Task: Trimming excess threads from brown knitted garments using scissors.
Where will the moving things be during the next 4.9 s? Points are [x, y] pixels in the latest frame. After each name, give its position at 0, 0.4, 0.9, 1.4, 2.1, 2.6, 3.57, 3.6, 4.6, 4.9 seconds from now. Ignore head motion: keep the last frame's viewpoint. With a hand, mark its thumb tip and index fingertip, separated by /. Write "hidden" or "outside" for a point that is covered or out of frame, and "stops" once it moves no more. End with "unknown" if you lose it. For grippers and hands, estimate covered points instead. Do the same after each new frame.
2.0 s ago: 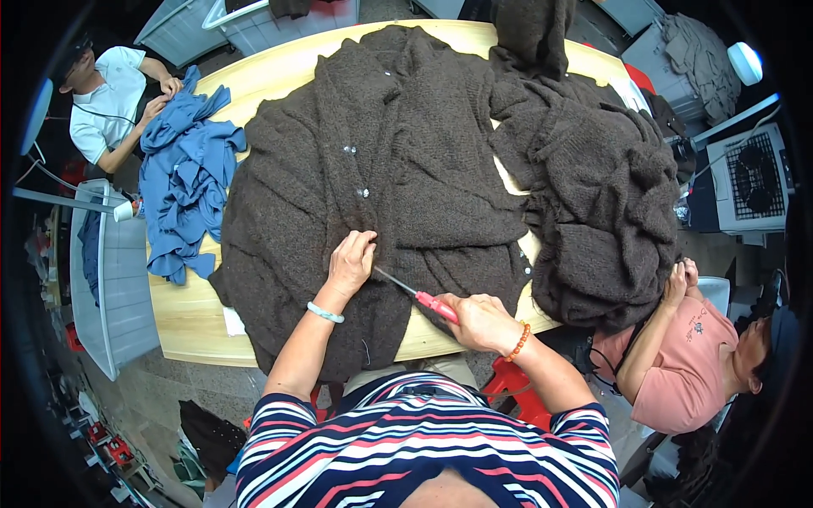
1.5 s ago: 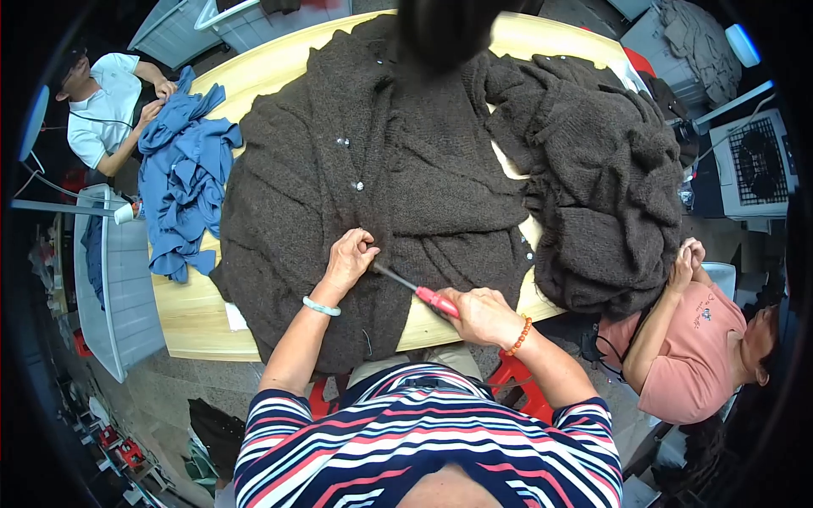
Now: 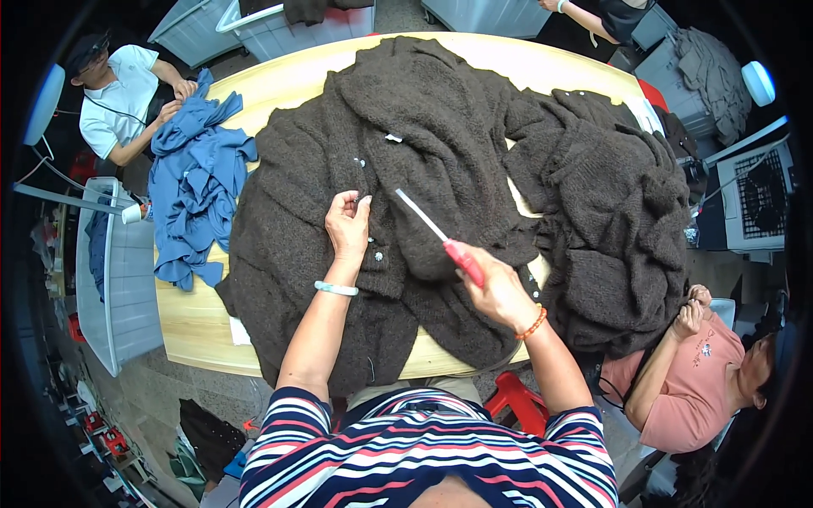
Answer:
red-handled tool with long metal tip: [457, 253] [420, 275] [441, 252] [397, 230] [378, 248] [403, 266] [417, 250] [415, 252] [410, 305] [433, 300]
brown knitted cardigan: [343, 235] [338, 243] [349, 232] [342, 233] [336, 236] [330, 237] [320, 242] [321, 241] [327, 247] [317, 250]
left hand: [369, 197]/[359, 195] [360, 223]/[354, 221] [368, 187]/[337, 169] [341, 185]/[337, 177] [326, 190]/[323, 177] [334, 214]/[327, 200] [338, 179]/[338, 172] [343, 184]/[343, 178] [337, 234]/[339, 224] [360, 246]/[358, 229]
right hand: [464, 272]/[458, 242] [437, 294]/[431, 271] [452, 272]/[448, 250] [415, 248]/[412, 231] [398, 266]/[399, 255] [421, 286]/[418, 267] [432, 276]/[427, 255] [432, 279]/[428, 257] [431, 317]/[426, 299] [452, 320]/[441, 299]

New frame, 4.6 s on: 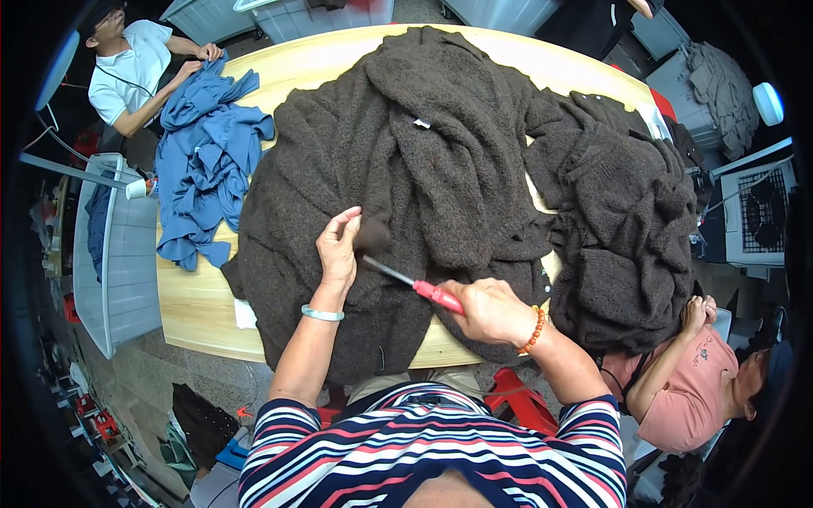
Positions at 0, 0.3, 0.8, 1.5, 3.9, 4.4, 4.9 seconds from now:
red-handled tool with long metal tip: [431, 292] [454, 288] [498, 290] [527, 271] [501, 235] [497, 237] [481, 269]
brown knitted cardigan: [343, 231] [336, 232] [346, 233] [389, 324] stops
brown knitted cardigan: [460, 137] [460, 137] [460, 137] [460, 137] [318, 153] [295, 206] [300, 219]
left hand: [354, 218]/[357, 209] [379, 231]/[378, 214] [416, 231]/[414, 209] [442, 222]/[450, 202] [264, 191]/[273, 164] [301, 348]/[292, 329] [340, 306]/[332, 287]
right hand: [452, 305]/[446, 287] [473, 308]/[462, 288] [507, 310]/[501, 288] [528, 291]/[525, 270] [498, 252]/[494, 226] [495, 253]/[489, 226] [483, 285]/[474, 259]

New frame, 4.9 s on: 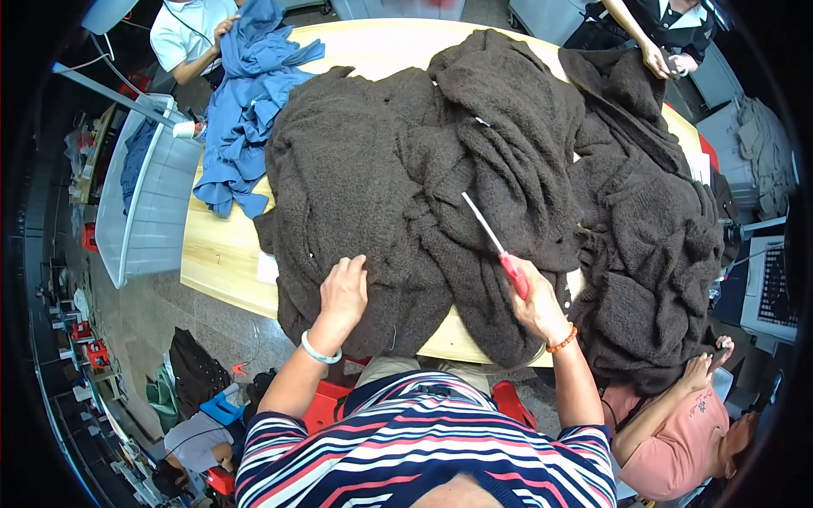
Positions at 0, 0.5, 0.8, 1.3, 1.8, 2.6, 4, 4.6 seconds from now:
red-handled tool with long metal tip: [511, 267] [474, 288] [464, 295] [421, 333] [428, 350] [551, 407] [561, 392] [557, 391]
left hand: [366, 276]/[362, 256] [362, 282]/[355, 261] [357, 295]/[355, 279] [339, 278]/[341, 270] [346, 273]/[342, 254] [349, 242]/[348, 241] stops
right hand: [510, 283]/[507, 256] [484, 307]/[473, 277] [472, 313]/[465, 283] [440, 354]/[436, 339] [438, 379]/[451, 339] [535, 419]/[557, 401] [546, 404]/[560, 392] [546, 405]/[562, 391]

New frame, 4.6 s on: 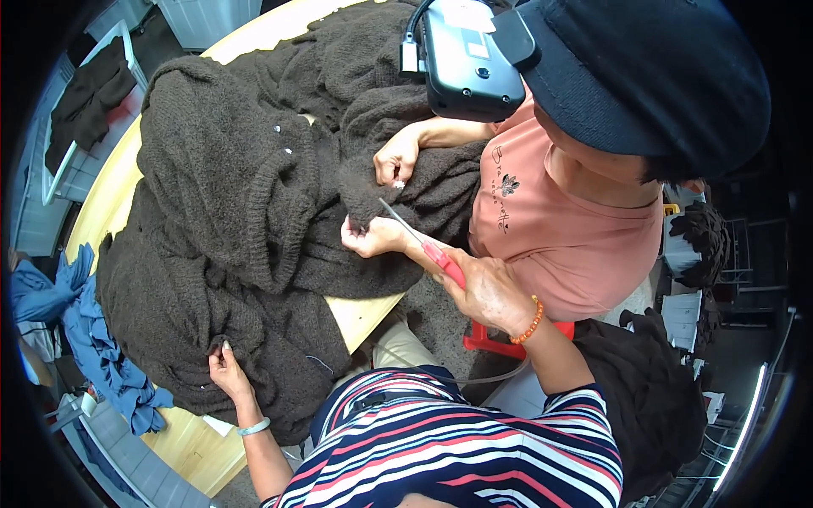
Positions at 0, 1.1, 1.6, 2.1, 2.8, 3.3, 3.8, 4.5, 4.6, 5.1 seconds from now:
red-handled tool with long metal tip: [438, 258] [440, 275] [434, 279] [429, 289] [425, 286] [398, 301] [384, 304] [351, 325] stops
brown knitted cardigan: [169, 305] [169, 306] [169, 304] [169, 296] [170, 296] [172, 302] [172, 307] [185, 324] stops
left hand: [224, 344]/[225, 345] [225, 343]/[227, 345] [223, 342]/[225, 346] [223, 340]/[224, 343] [225, 337]/[226, 339] [223, 340]/[221, 339] [228, 343]/[224, 341] [304, 364]/[283, 349] [301, 363]/[273, 343] [243, 364]/[234, 355]
right hand: [443, 277]/[445, 252] [446, 296]/[448, 272] [441, 301]/[440, 273] [438, 309]/[437, 281] [429, 304]/[434, 279] [408, 318]/[405, 290] [397, 319]/[383, 291] [369, 333]/[347, 314] stops

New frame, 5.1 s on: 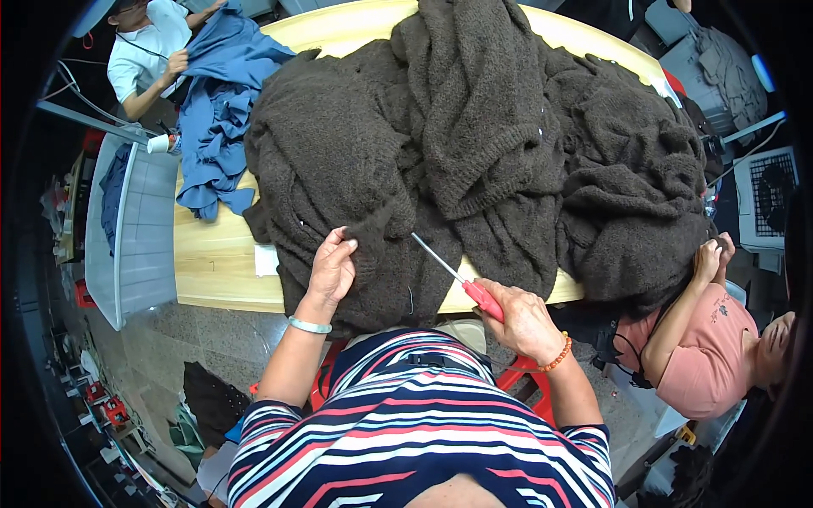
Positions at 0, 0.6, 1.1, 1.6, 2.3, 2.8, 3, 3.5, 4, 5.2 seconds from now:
red-handled tool with long metal tip: [479, 295] [435, 320] [398, 243] [427, 277] [415, 307] [420, 260] [404, 218] [573, 108] [679, 234] [423, 198]
brown knitted cardigan: [333, 165] [333, 170] [328, 172] [322, 173] [319, 169] [311, 170] [303, 184] [348, 170] [451, 172] [389, 238]
left hand: [355, 241]/[354, 227] [351, 251]/[347, 238] [346, 265]/[341, 245] [322, 217]/[309, 205] [342, 216]/[341, 214] [361, 236]/[362, 243] [451, 283]/[451, 275] [318, 235]/[287, 212] [220, 111]/[226, 92] [377, 260]/[366, 212]
right hand: [485, 313]/[483, 283] [450, 334]/[447, 308] [412, 265]/[411, 240] [438, 292]/[432, 263] [430, 315]/[430, 296] [430, 276]/[428, 251] [400, 255]/[402, 214] [513, 178]/[514, 110] [646, 242]/[657, 204] [418, 232]/[417, 195]

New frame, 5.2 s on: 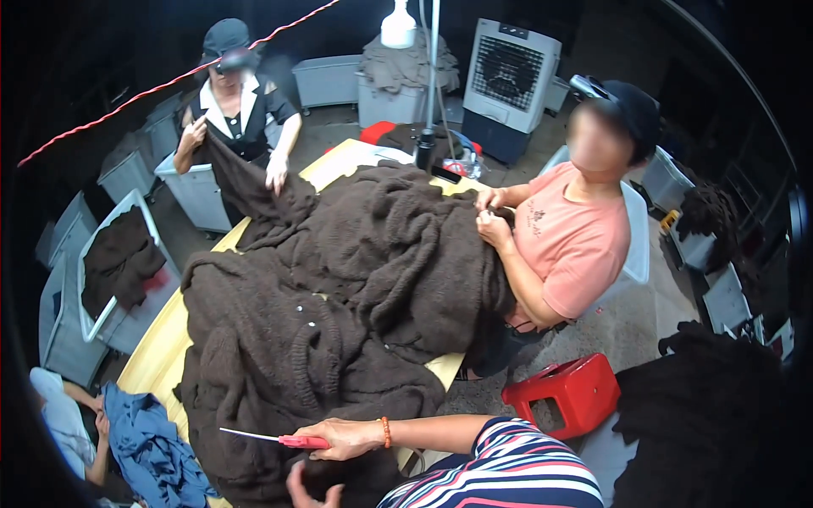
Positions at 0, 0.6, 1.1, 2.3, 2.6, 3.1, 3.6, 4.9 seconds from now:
red-handled tool with long metal tip: [296, 441] [337, 383] [394, 390] [400, 472] [398, 467] [395, 467] [385, 479] hidden
brown knitted cardigan: [305, 476] [347, 443] [329, 446] [298, 442] [280, 447] [270, 506] outside [310, 432]
left hand: [321, 489]/[284, 472] [309, 480]/[300, 459] [294, 476]/[292, 477] [260, 469]/[243, 460] [234, 481]/[218, 477] unknown
right hand: [314, 459]/[292, 441] [343, 400]/[326, 381] [400, 406]/[378, 395] [407, 466]/[391, 466] [404, 464]/[388, 463] [403, 475]/[389, 470] [394, 482]/[388, 477] [421, 370]/[411, 363]

